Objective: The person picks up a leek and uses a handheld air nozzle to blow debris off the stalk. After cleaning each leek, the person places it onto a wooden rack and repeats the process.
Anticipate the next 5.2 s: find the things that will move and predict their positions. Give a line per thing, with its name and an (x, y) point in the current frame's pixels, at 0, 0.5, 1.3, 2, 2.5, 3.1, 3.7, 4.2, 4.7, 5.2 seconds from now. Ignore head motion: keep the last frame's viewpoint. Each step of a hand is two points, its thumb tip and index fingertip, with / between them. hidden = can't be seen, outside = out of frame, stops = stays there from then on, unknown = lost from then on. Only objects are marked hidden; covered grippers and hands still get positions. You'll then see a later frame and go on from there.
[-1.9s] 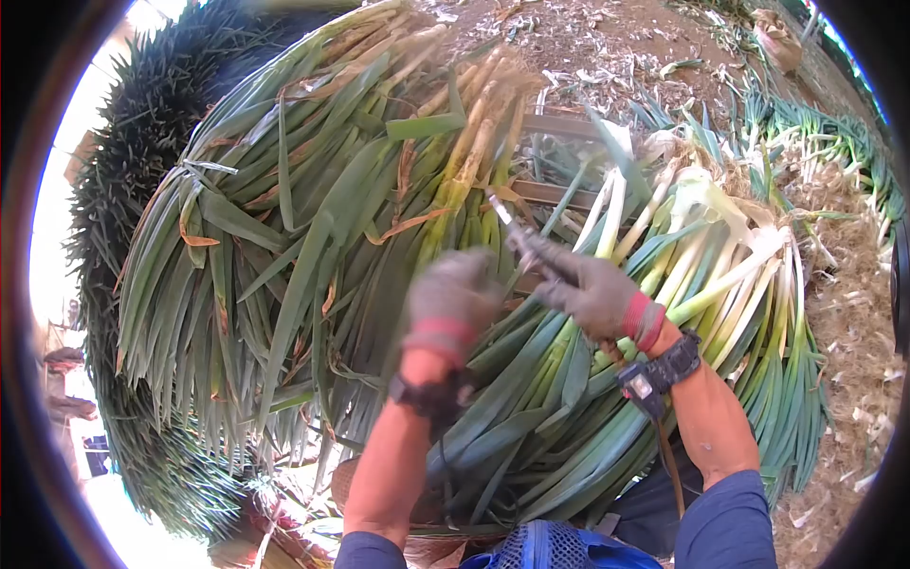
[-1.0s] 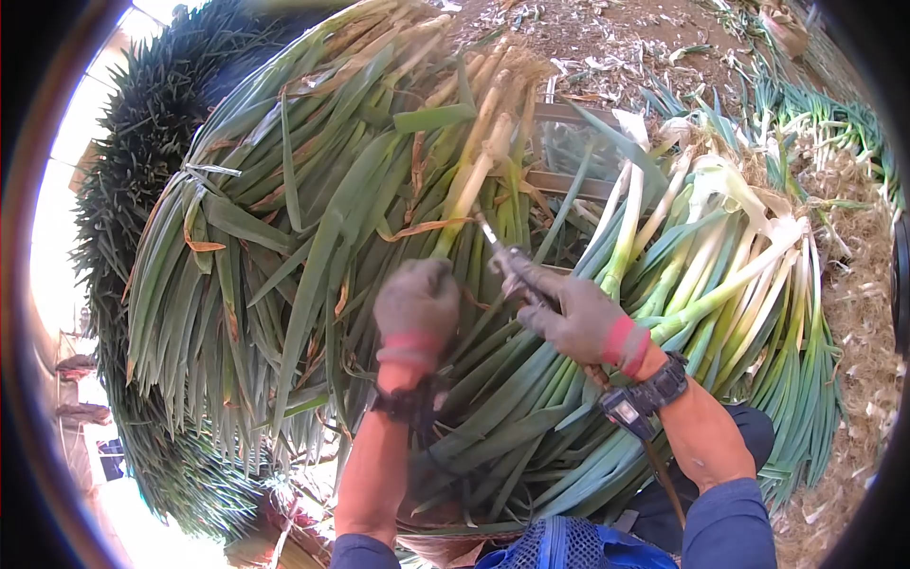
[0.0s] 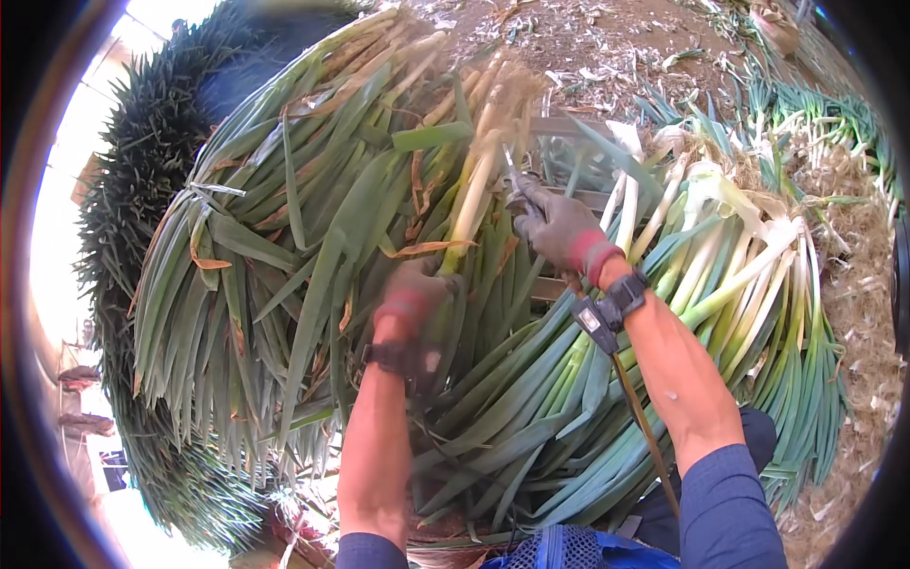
air nozzle with hose: (519, 192) (627, 233) (533, 223) (497, 177) (523, 232) (492, 284) (505, 176) (493, 252) (503, 171) (522, 225)
leek: (452, 260) (539, 195) (609, 250) stops
leek: hidden hidden (460, 217) (459, 214) (464, 237) (455, 255) (453, 257) (448, 258) (452, 259) (463, 269)
left hand: (460, 279)/(444, 267) (544, 207)/(524, 193) (452, 268)/(446, 264) (462, 235)/(447, 221) (466, 252)/(448, 242) (458, 269)/(441, 255) (460, 272)/(436, 260) (460, 268)/(439, 257) (462, 270)/(447, 258) (471, 282)/(452, 272)
right hand: (522, 223)/(517, 182) (644, 298)/(633, 247) (552, 283)/(539, 232) (503, 213)/(497, 171) (534, 273)/(526, 223) (509, 335)/(496, 284) (508, 206)/(503, 169) (522, 306)/(502, 256) (503, 193)/(503, 159) (534, 272)/(528, 228)

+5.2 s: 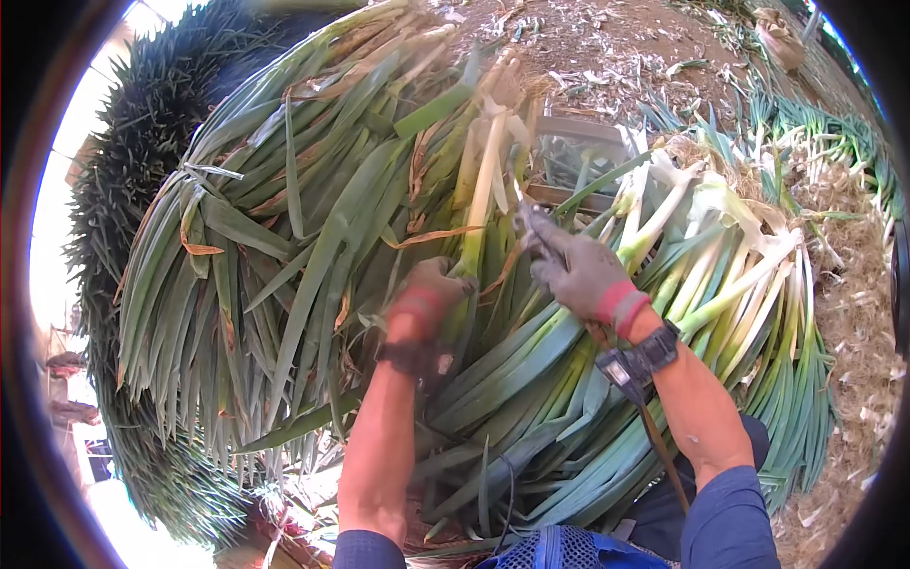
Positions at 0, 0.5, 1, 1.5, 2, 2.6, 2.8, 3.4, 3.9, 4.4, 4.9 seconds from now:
air nozzle with hose: (530, 223) (560, 247) (590, 233) (506, 221) (507, 213) (515, 137) (516, 153) (511, 242) (501, 243) (505, 214) (523, 231)
leek: (466, 266) (542, 295) (573, 327) (540, 305) stops
leek: hidden (471, 208) (471, 208) (467, 198) (465, 196) (471, 185) (471, 189) (464, 233) (462, 237) (463, 258) (468, 266)
left hand: (472, 279)/(451, 269) (529, 325)/(520, 305) (568, 343)/(559, 326) (460, 217)/(453, 213) (459, 218)/(451, 211) (480, 214)/(454, 199) (477, 221)/(458, 209) (471, 255)/(443, 250) (475, 258)/(444, 253) (475, 280)/(440, 269) (478, 294)/(456, 276)
right hand: (541, 272)/(536, 227) (576, 292)/(564, 251) (605, 283)/(593, 237) (507, 258)/(500, 217) (513, 243)/(509, 208) (515, 150)/(513, 126) (517, 172)/(513, 145) (530, 277)/(513, 239) (509, 276)/(501, 234) (512, 249)/(504, 205) (528, 269)/(526, 223)

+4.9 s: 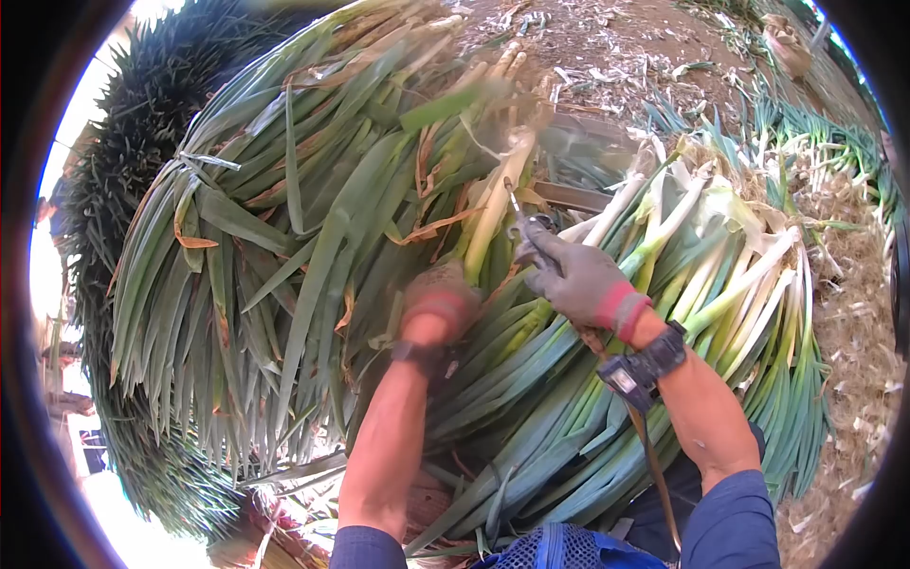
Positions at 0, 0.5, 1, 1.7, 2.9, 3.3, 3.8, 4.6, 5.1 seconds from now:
air nozzle with hose: (529, 230) (549, 219) (557, 235) (676, 265) (540, 217) (552, 161) (564, 204) (539, 221) (540, 181)
leek: (472, 265) (475, 273) (482, 275) (628, 248) (597, 200) (597, 200) (597, 200) hidden hidden
leek: hidden hidden hidden (539, 189) (511, 199) (513, 190) (517, 184) (511, 193) (521, 180)
left hand: (480, 293)/(458, 273) (470, 294)/(460, 283) (469, 292)/(463, 284) (618, 281)/(599, 265) (520, 230)/(508, 220) (522, 226)/(502, 211) (517, 210)/(500, 189) (511, 209)/(498, 195) (519, 203)/(505, 194)
right hand: (533, 269)/(532, 222) (549, 252)/(548, 216) (549, 268)/(552, 227) (692, 327)/(682, 268) (554, 251)/(543, 213) (549, 175)/(546, 152) (579, 239)/(570, 197) (551, 254)/(542, 211) (547, 213)/(543, 173)

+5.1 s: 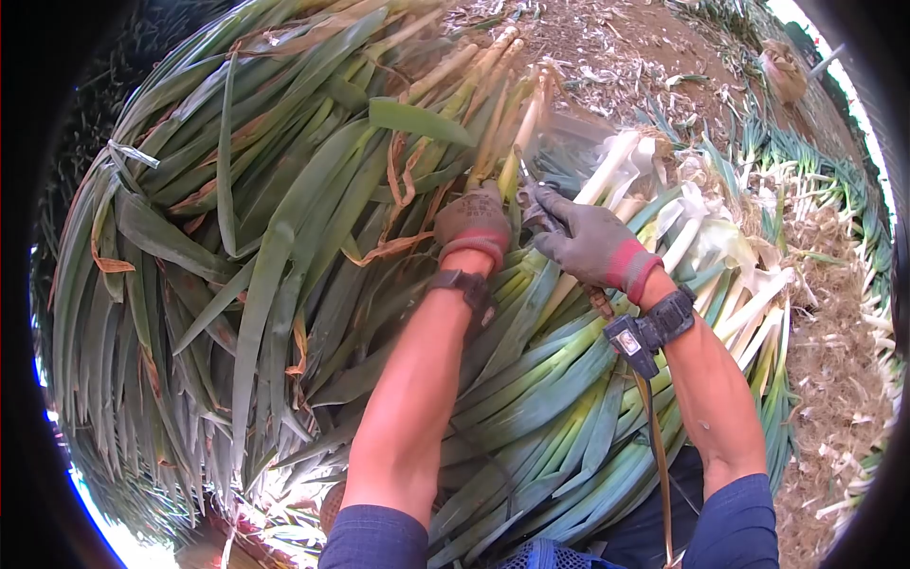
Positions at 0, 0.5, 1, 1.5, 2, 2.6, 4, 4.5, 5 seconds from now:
air nozzle with hose: (536, 196) (558, 143) (564, 196) (545, 254) (553, 238) (550, 231) (499, 273) (519, 153) (521, 222)
leek: (506, 186) (508, 219) (508, 224) (504, 228) (504, 225) (505, 223) (524, 252) stops
leek: (473, 181) (473, 181) (473, 181) (473, 181) (473, 181) (473, 181) (458, 234) (463, 228) (489, 255)
left hand: (501, 213)/(484, 200) (501, 243)/(482, 232) (506, 249)/(483, 238) (502, 251)/(477, 242) (506, 250)/(480, 240) (535, 236)/(492, 241) (468, 254)/(443, 243) (474, 253)/(453, 232) (494, 278)/(477, 257)
right hand: (542, 238)/(539, 185) (558, 166)/(554, 131) (567, 232)/(564, 188) (560, 300)/(554, 245) (559, 280)/(560, 231) (558, 276)/(553, 225) (518, 322)/(499, 259) (522, 178)/(515, 139) (532, 263)/(525, 212)

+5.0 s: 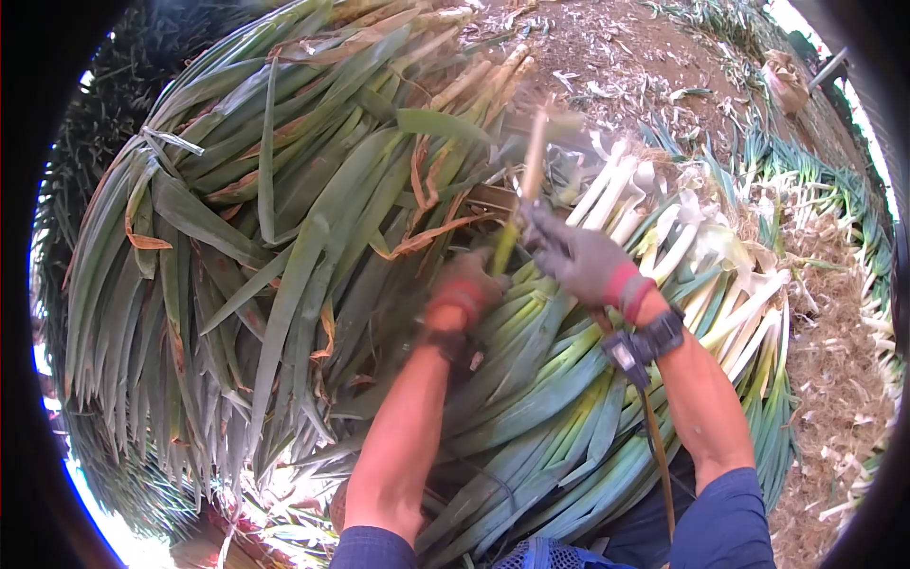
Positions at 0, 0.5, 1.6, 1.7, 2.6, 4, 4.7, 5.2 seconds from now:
air nozzle with hose: (532, 225) (552, 262) (539, 191) (540, 172) (540, 149) (566, 264) (580, 242) (530, 224)
leek: (502, 256) (559, 241) hidden hidden hidden hidden hidden hidden
leek: hidden (450, 168) (497, 195) (499, 190) (499, 199) (503, 240) (520, 242) (500, 230)
left hand: (506, 278)/(490, 259) (423, 194)/(418, 188) (493, 222)/(482, 208) (486, 219)/(482, 208) (491, 229)/(478, 218) (500, 261)/(480, 251) (520, 267)/(496, 254) (476, 179)/(452, 167)
right hand: (542, 261)/(535, 216) (572, 313)/(564, 257) (541, 220)/(540, 176) (544, 201)/(541, 161) (540, 165)/(540, 146) (583, 315)/(569, 262) (583, 301)/(581, 246) (543, 271)/(540, 223)

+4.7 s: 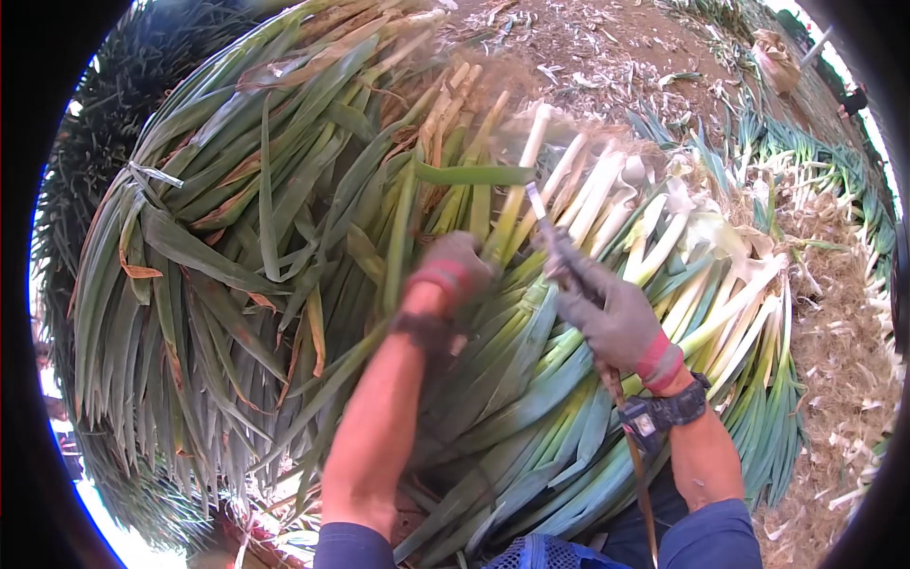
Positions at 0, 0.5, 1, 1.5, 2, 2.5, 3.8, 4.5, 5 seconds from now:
air nozzle with hose: (553, 242) (502, 226) (485, 244) (482, 171) (494, 156) (516, 238) (523, 153) (506, 250) (492, 212)
leek: (496, 245) (467, 237) (467, 237) (467, 237) (467, 237) (467, 237) (467, 237) (467, 237) hidden
leek: hidden (437, 167) (444, 198) (445, 197) (446, 197) (523, 295) (494, 282) stops
leek: hidden hidden (464, 184) (464, 184) (464, 184) (464, 184) (467, 212) (464, 225) (500, 257)
left hand: (500, 269)/(478, 257) (448, 185)/(424, 174) (447, 217)/(429, 209) (453, 217)/(433, 212) (453, 220)/(439, 212) (527, 338)/(515, 301) (463, 241)/(447, 233) (467, 248)/(448, 231) (494, 281)/(490, 263)
right hand: (558, 302)/(556, 246) (517, 274)/(514, 225) (504, 293)/(495, 243) (488, 206)/(486, 165) (496, 178)/(489, 145) (544, 286)/(536, 235) (518, 167)/(523, 137) (526, 296)/(516, 247) (511, 266)/(505, 218)

